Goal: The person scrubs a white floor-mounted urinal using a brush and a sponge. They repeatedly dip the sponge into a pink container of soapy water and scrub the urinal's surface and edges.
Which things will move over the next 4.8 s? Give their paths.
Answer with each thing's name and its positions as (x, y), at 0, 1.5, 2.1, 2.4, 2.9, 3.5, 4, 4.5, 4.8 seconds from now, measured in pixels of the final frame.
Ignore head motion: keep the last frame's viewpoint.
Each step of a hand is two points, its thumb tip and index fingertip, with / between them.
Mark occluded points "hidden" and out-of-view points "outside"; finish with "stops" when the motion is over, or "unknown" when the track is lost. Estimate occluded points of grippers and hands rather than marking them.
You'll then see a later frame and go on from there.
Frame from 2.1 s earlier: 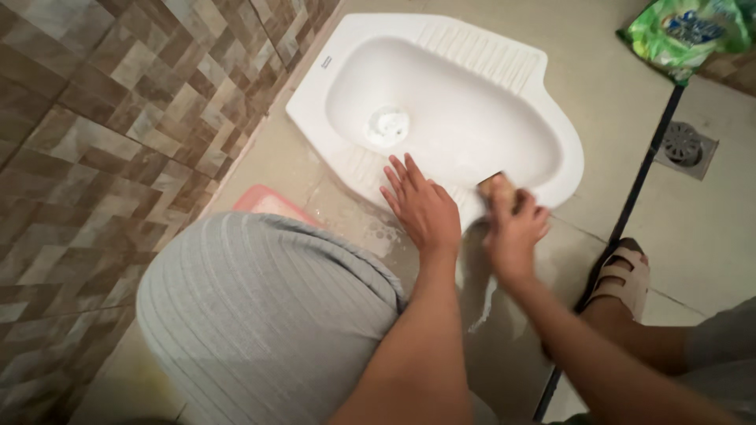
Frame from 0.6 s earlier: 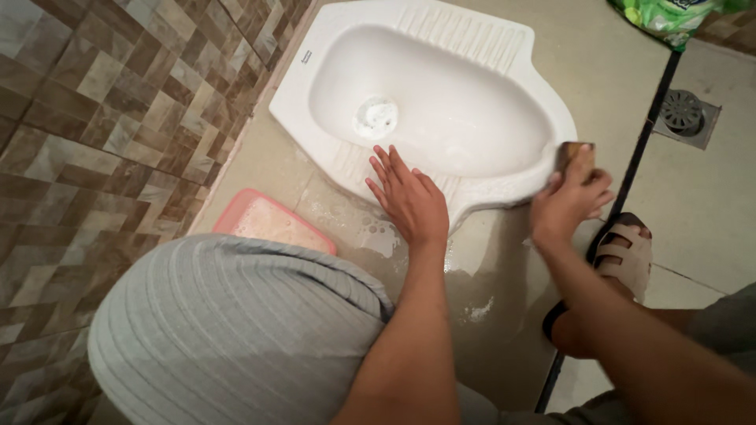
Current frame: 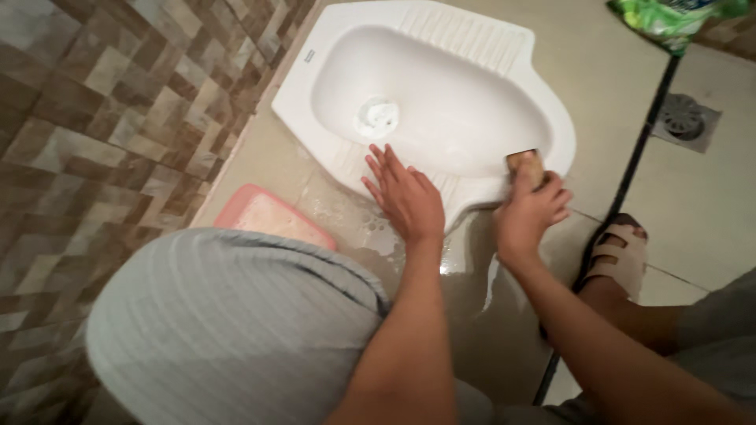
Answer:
wooden scrub brush: (526, 169) (554, 149) (566, 113) (564, 134) (561, 122) (546, 114) (544, 86) (527, 78) (551, 126)
right hand: (513, 201)/(522, 155) (549, 172)/(557, 132) (564, 133)/(572, 98) (555, 152)/(568, 117) (555, 142)/(561, 106) (543, 137)/(544, 102) (543, 114)/(535, 83) (536, 109)/(523, 76) (548, 149)/(542, 118)

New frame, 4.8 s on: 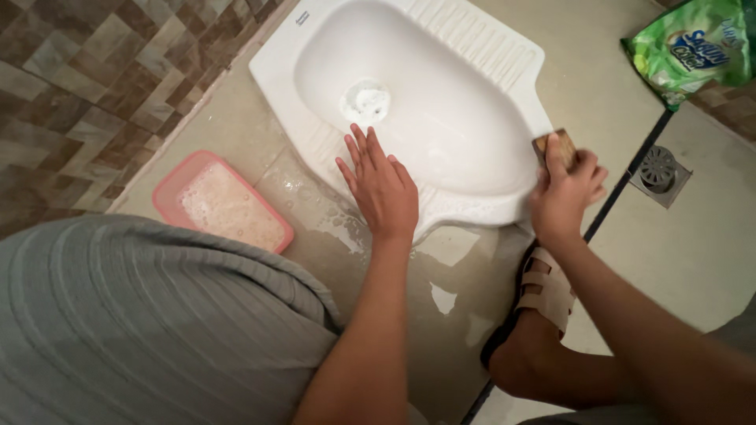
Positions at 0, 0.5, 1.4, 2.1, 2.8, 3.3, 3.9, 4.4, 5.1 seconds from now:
wooden scrub brush: (555, 150) (551, 139) (535, 97) (527, 89) (529, 85) (530, 182) (304, 192) (346, 162) (352, 50)
pink plastic container: (222, 204) (222, 204) (222, 204) (222, 204) (222, 204) (222, 204) (214, 215) (209, 223) (302, 154)
left hand: (392, 159)/(369, 129) (384, 159)/(359, 130) (380, 157)/(357, 130) (379, 160)/(354, 131) (372, 160)/(344, 132) (363, 154)/(328, 126) (162, 235)/(144, 232) (200, 267)/(207, 263) (300, 198)/(293, 196)
right hand: (547, 172)/(548, 139) (542, 160)/(539, 127) (537, 131)/(526, 102) (531, 118)/(520, 90) (532, 114)/(522, 88) (507, 194)/(527, 167) (288, 198)/(287, 159) (342, 175)/(352, 135) (341, 77)/(359, 27)

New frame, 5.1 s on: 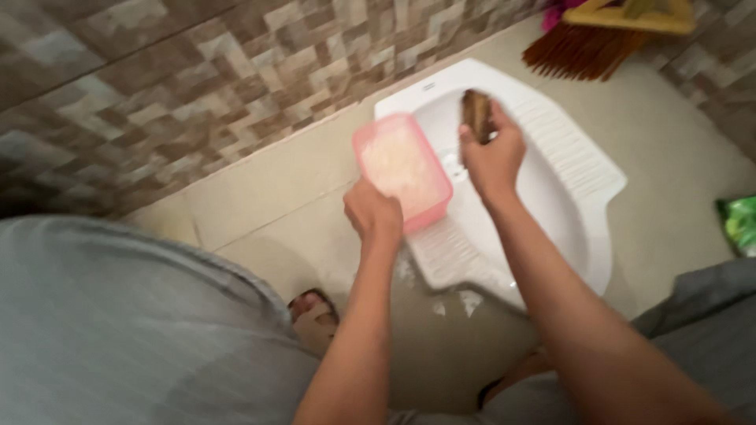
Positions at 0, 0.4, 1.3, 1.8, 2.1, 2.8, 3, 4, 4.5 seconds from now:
wooden scrub brush: (476, 116) (401, 171) (616, 165) (596, 181) (635, 155) (611, 166) (620, 157) (617, 171) (613, 177)
pink plastic container: (402, 172) (405, 186) (438, 171) stops
left hand: (382, 204)/(377, 200) (402, 207)/(400, 211) (494, 151)/(489, 123) (518, 176)/(520, 136) (535, 186)/(541, 141) (535, 173)/(534, 130) (534, 172)/(532, 129) (535, 163)/(527, 121) (531, 164)/(523, 123)
right hand: (459, 130)/(488, 102) (406, 178)/(405, 164) (617, 183)/(631, 150) (599, 204)/(605, 168) (628, 178)/(639, 143) (605, 188)/(618, 153) (608, 182)/(621, 146) (616, 190)/(621, 163) (610, 199)/(625, 166)

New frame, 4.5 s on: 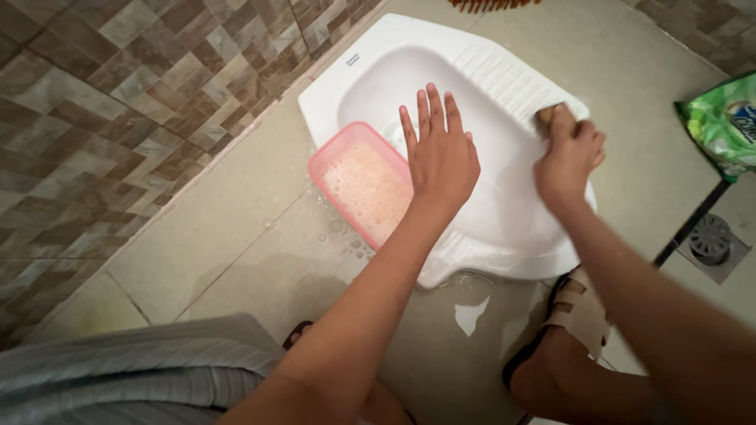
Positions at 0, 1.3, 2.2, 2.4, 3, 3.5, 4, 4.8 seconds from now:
wooden scrub brush: (554, 120) (567, 103) (590, 108) (556, 141) (578, 122) (537, 134) (502, 81) (541, 132)
left hand: (468, 138)/(445, 97) (479, 141)/(457, 99) (481, 138)/(459, 97) (477, 135)/(454, 96) (479, 134)/(457, 96) (473, 129)/(450, 90) (448, 121)/(422, 84) (441, 119)/(414, 82)
right hand: (557, 144)/(562, 106) (565, 128)/(569, 93) (592, 130)/(587, 102) (565, 165)/(561, 130) (580, 146)/(575, 115) (555, 163)/(540, 125) (508, 105)/(497, 70) (548, 157)/(535, 121)

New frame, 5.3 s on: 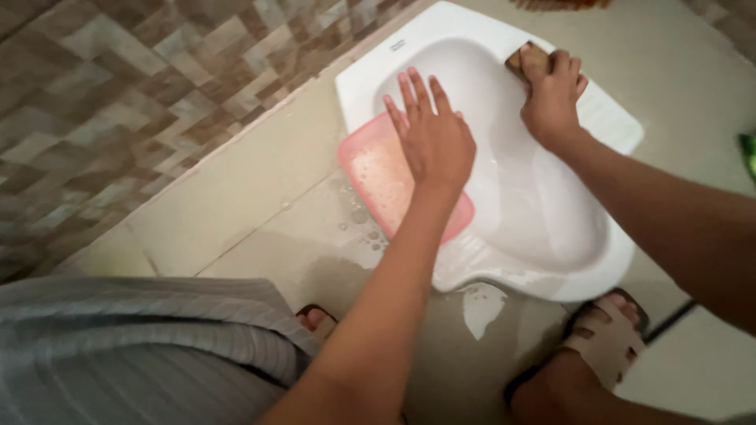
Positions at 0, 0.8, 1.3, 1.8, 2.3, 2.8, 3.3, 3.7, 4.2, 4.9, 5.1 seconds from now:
wooden scrub brush: (527, 63) (581, 89) (561, 77) (519, 52) (587, 134) (539, 90) (515, 77) (532, 106) (506, 72) (558, 94) (569, 86)
left hand: (455, 118)/(428, 81) (462, 117)/(439, 79) (459, 114)/(437, 75) (462, 107)/(437, 68) (460, 104)/(434, 67) (452, 110)/(427, 73) (450, 109)/(424, 74) (450, 110)/(424, 75) (451, 117)/(427, 77) (467, 126)/(446, 83) (471, 125)/(453, 82)
right hand: (534, 92)/(524, 54) (578, 115)/(574, 80) (562, 101)/(559, 65) (526, 81)/(522, 43) (578, 160)/(576, 122) (540, 118)/(533, 79) (519, 105)/(508, 69) (542, 137)/(524, 103) (513, 107)/(500, 70) (555, 124)/(555, 85) (565, 116)/(570, 79)

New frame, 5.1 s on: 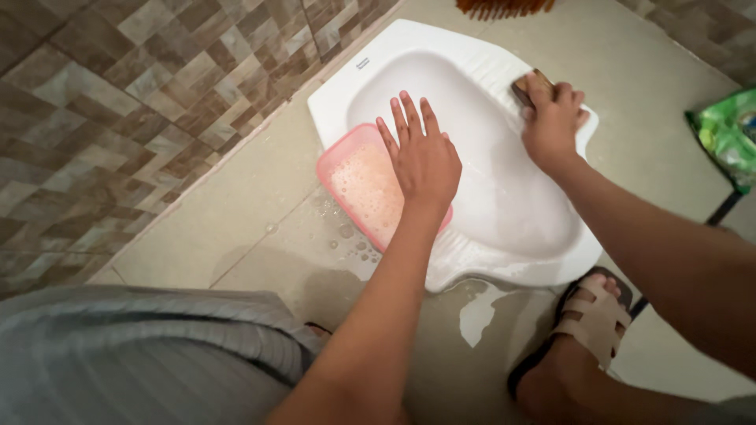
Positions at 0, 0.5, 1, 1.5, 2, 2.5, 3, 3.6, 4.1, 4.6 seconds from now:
wooden scrub brush: (532, 89) (575, 96) (581, 100) (586, 110) (566, 129) (576, 114) (562, 108) (559, 95) (552, 96) (561, 94)
left hand: (443, 138)/(420, 101) (450, 133)/(428, 96) (454, 126)/(431, 88) (459, 108)/(443, 61) (456, 128)/(440, 82) (445, 139)/(429, 90) (441, 139)/(426, 93) (436, 139)/(419, 94) stops
right hand: (532, 117)/(531, 82) (575, 118)/(577, 85) (576, 124)/(577, 89) (582, 131)/(573, 107) (576, 150)/(566, 120) (571, 138)/(570, 109) (562, 131)/(558, 100) (558, 122)/(560, 87) stops

